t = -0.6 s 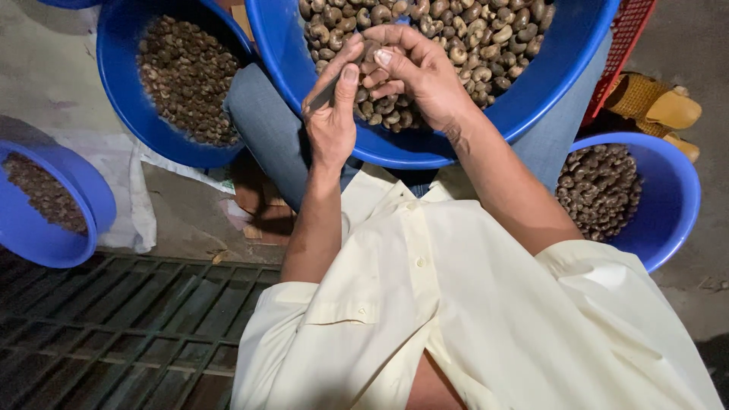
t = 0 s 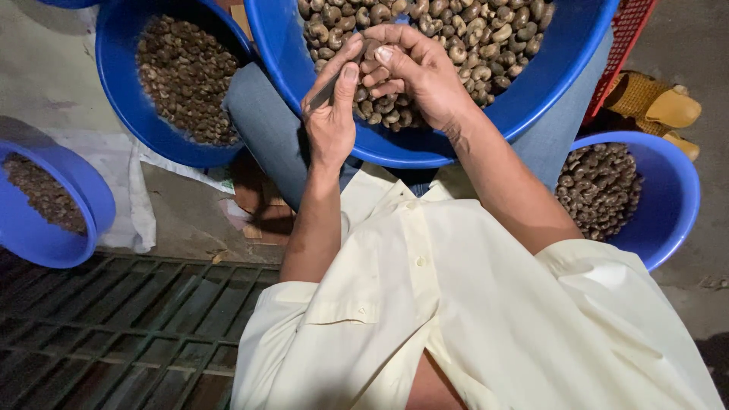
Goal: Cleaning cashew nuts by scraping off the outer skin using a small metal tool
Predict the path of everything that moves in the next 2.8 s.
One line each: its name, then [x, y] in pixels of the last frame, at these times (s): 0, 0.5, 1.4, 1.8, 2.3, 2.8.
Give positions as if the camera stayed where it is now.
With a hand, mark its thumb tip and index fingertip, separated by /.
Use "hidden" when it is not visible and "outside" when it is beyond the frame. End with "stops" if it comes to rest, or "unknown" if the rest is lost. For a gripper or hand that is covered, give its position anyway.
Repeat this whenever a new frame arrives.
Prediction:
right hand: [380, 53]/[366, 35] [381, 51]/[370, 37] [377, 53]/[367, 39] [376, 59]/[367, 37] [371, 66]/[363, 37] [372, 66]/[364, 37]

